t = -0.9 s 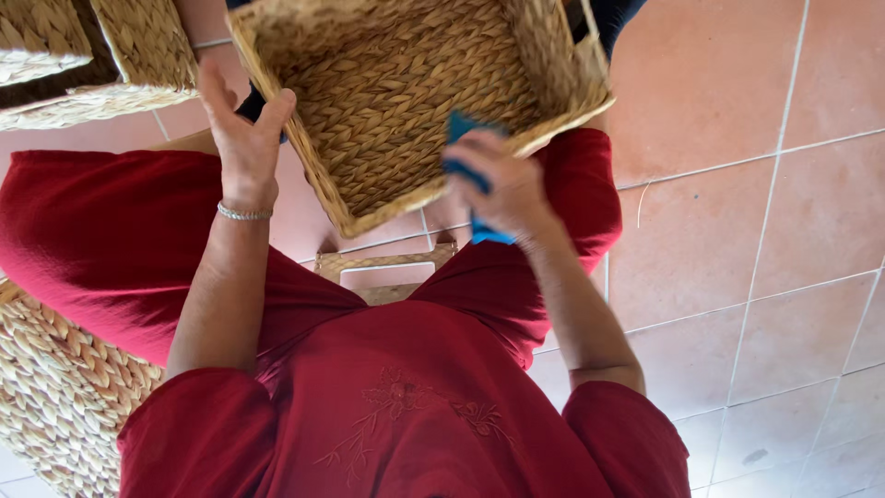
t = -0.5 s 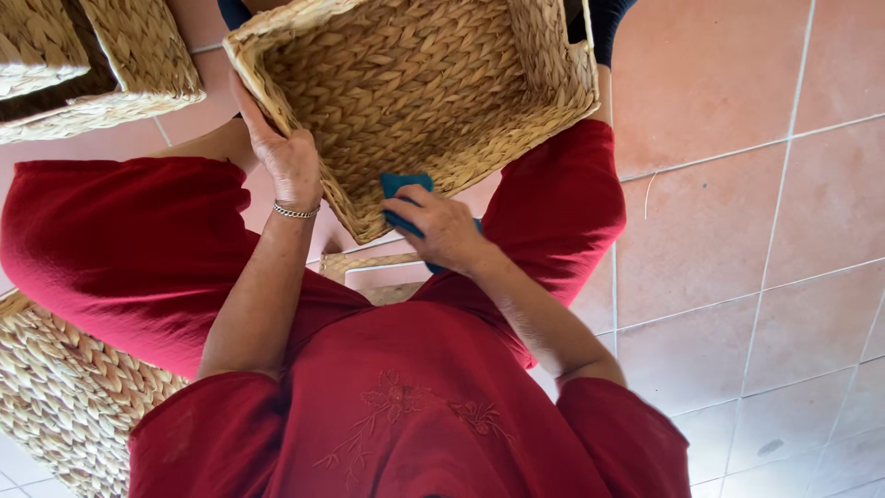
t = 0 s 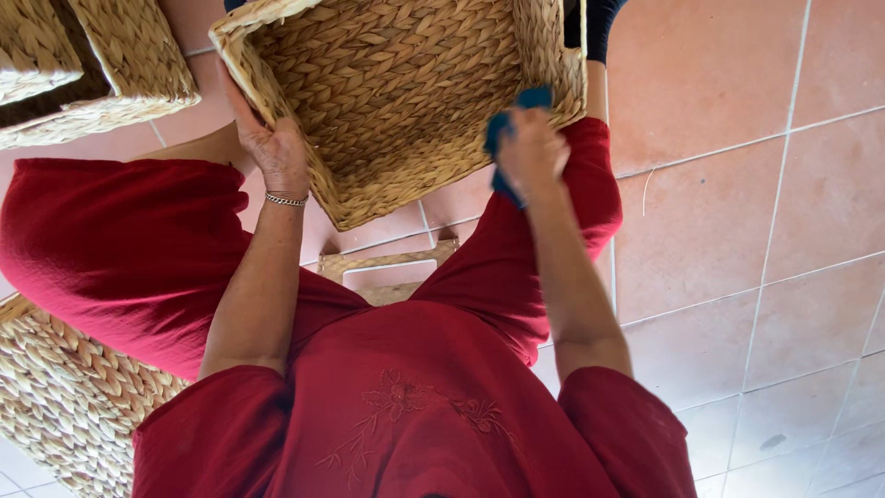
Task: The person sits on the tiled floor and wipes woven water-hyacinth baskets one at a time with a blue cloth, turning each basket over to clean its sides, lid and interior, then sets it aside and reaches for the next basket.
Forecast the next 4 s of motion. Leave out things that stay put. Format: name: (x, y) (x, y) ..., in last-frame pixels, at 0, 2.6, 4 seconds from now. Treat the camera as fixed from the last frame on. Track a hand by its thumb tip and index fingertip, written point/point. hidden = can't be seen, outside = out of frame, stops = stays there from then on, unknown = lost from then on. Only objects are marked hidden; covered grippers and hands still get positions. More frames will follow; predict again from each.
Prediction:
woven water-hyacinth basket: (404, 86) (396, 59) (408, 74)
blue cloth: (512, 138) (484, 145) (539, 123)
left hand: (283, 125)/(218, 59) outside (283, 101)/(252, 77)
right hand: (505, 135)/(513, 117) (494, 134)/(500, 112) (535, 129)/(532, 110)

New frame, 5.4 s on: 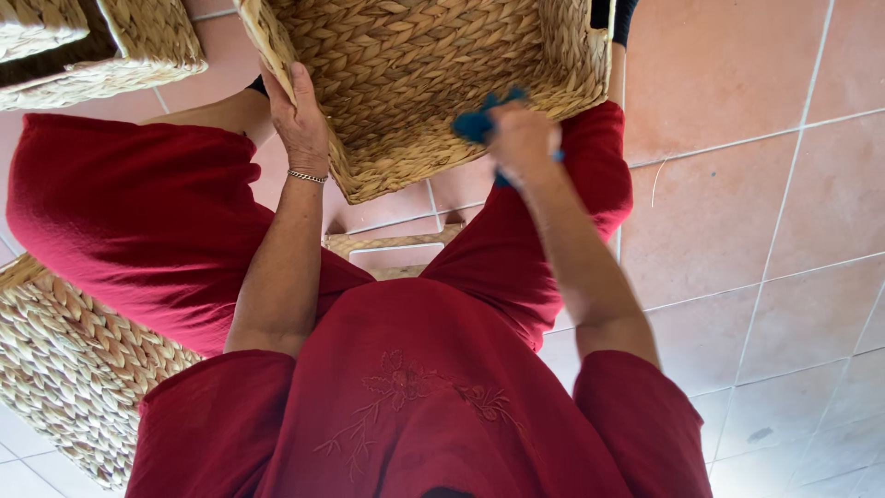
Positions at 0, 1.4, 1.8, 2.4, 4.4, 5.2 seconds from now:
woven water-hyacinth basket: (429, 62) (436, 34) (434, 39) outside (470, 26) (472, 28)
blue cloth: (495, 127) (484, 43) outside outside (365, 73) (360, 110)
left hand: (294, 58)/(259, 35) (304, 40)/outside (306, 68)/outside (308, 76)/outside (391, 170)/(311, 102) (384, 180)/(308, 114)
right hand: (493, 138)/(492, 117) (482, 43)/outside outside outside (382, 129)/(363, 103) (389, 163)/(363, 137)

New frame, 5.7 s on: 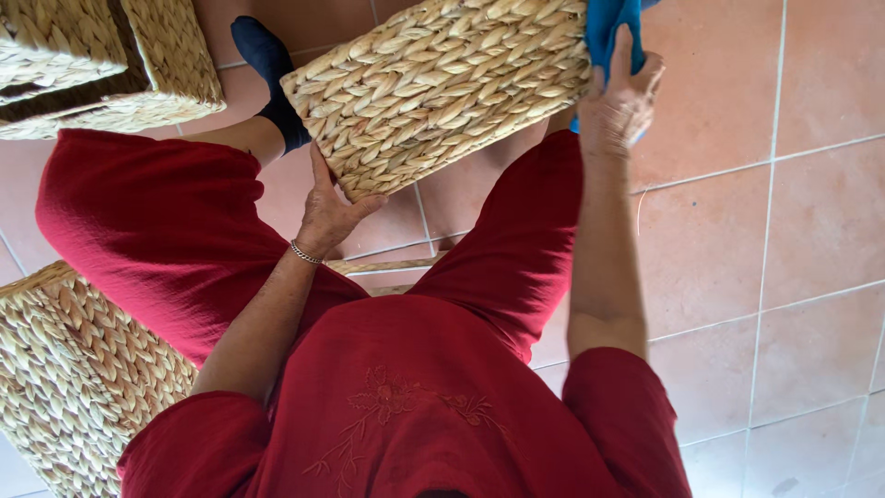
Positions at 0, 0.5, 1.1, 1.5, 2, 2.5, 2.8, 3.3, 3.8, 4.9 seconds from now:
blue cloth: (613, 44) (401, 138) (475, 105) (535, 92) (474, 41) (550, 18) (523, 57) (554, 86) (389, 161) (606, 82)
left hand: (384, 203)/(315, 136) (384, 191)/(311, 122) (385, 197)/(308, 131) (389, 209)/(314, 144) (400, 204)/(323, 136) (398, 205)/(325, 137) (394, 206)/(319, 141) (381, 207)/(308, 144) (371, 208)/(297, 145) (317, 148)/(307, 121)
right hand: (601, 62)/(627, 19) (426, 183)/(410, 158) (457, 160)/(469, 111) (546, 140)/(562, 94) (433, 106)/(442, 54) (567, 39)/outside (491, 107)/(522, 56) (558, 126)/(584, 76) (382, 221)/(389, 177) (617, 63)/(612, 48)

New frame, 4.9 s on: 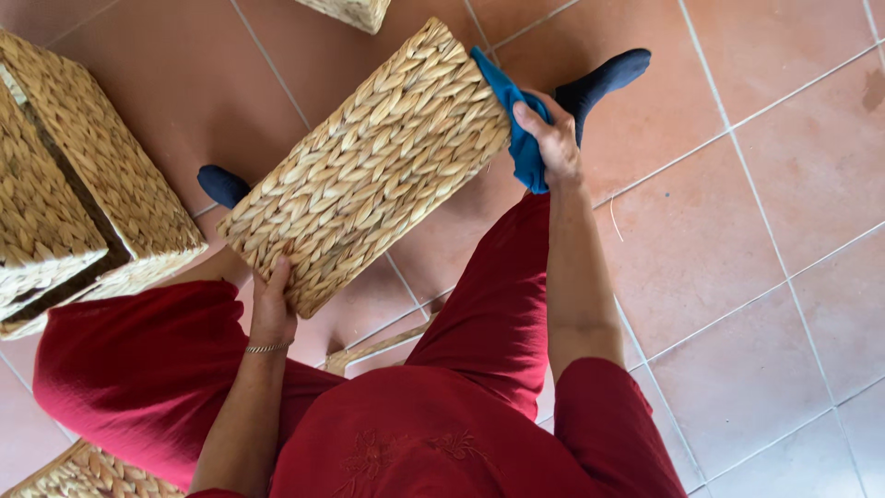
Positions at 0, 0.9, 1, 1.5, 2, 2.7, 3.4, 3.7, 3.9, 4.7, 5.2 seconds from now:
woven water-hyacinth basket: (366, 166) (405, 223) (411, 218) (419, 216) (423, 231) (420, 222) (408, 231) (418, 227) (412, 232) (408, 223) (398, 220)
blue cloth: (519, 122) (354, 297) (350, 296) (408, 185) (486, 96) (502, 130) (515, 164) (433, 283) (400, 319) (431, 277) (543, 200)
left hand: (284, 259)/(276, 237) (229, 243)/(249, 203) (274, 229)/(284, 200) (283, 217)/(308, 199) (294, 219)/(322, 208) (287, 212)/(317, 203) (277, 219)/(307, 210) (266, 216)/(298, 211) (261, 222)/(292, 217) (255, 214)/(285, 208) (265, 252)/(259, 222)
right hand: (518, 104)/(515, 91) (374, 352)/(366, 318) (382, 334)/(379, 310) (392, 245)/(406, 227) (466, 112)/(489, 88) (482, 154)/(508, 133) (506, 198)/(524, 170) (426, 343)/(433, 317) (415, 373)/(413, 347) (443, 314)/(451, 290) (551, 193)/(554, 170)

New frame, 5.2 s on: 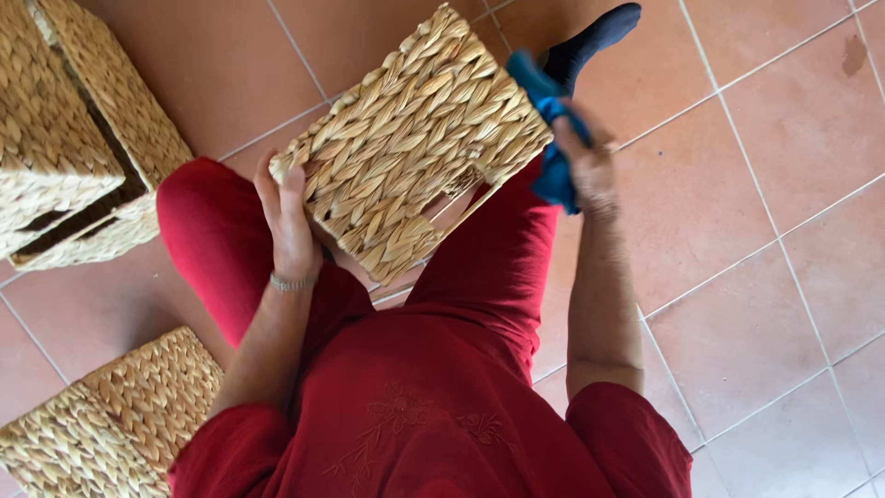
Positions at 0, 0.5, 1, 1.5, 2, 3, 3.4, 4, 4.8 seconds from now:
woven water-hyacinth basket: (412, 145) (371, 156) (341, 124) (387, 128) (381, 130) (393, 135) (384, 134) (388, 135) (392, 134)
blue cloth: (549, 131) (518, 221) (460, 221) (373, 137) (378, 135) (502, 87) (489, 82) (506, 80) (409, 49)
left hand: (287, 167)/(279, 147) (254, 126)/(250, 60) (197, 76)/(198, 40) (230, 98)/(240, 89) (228, 95)/(238, 96) (250, 103)/(241, 104) (297, 166)/(270, 168) (298, 185)/(286, 178) (297, 185)/(283, 175)
right hand: (557, 120)/(560, 103) (519, 213)/(517, 193) (469, 241)/(465, 214) (392, 171)/(391, 135) (381, 192)/(379, 168) (488, 93)/(514, 63) (466, 95)/(488, 63) (488, 94)/(502, 63) (404, 55)/(415, 34)

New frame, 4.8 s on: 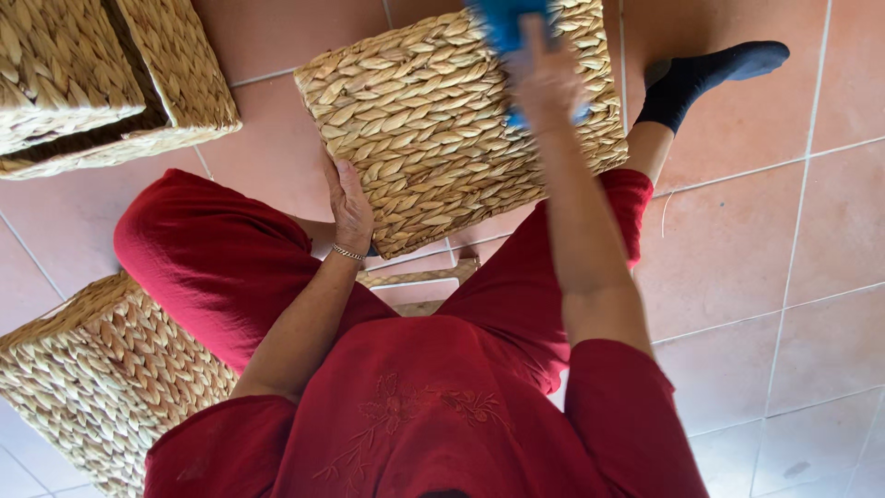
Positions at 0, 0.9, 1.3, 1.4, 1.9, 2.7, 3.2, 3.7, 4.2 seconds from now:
woven water-hyacinth basket: (460, 122) (458, 122) (457, 115) (456, 115) (455, 117) (455, 131) (450, 139) (447, 130) (454, 110)
blue cloth: (514, 28) (580, 122) (395, 178) (379, 196) (594, 123) (585, 141) (576, 162) (582, 142) (587, 131)
left hand: (341, 157)/(324, 132) (335, 139)/(317, 115) (328, 133)/(309, 112) (329, 132)/(311, 109) (339, 133)/(315, 108) (359, 135)/(312, 105) (475, 211)/(474, 211) (471, 202)/(475, 190) (479, 193)/(480, 180)
right hand: (506, 34)/(528, 10) (563, 151)/(584, 125) (396, 224)/(405, 190) (385, 241)/(385, 209) (563, 133)/(596, 111) (578, 136)/(613, 114) (572, 144)/(605, 124) (572, 141)/(607, 121) (577, 135)/(608, 115)

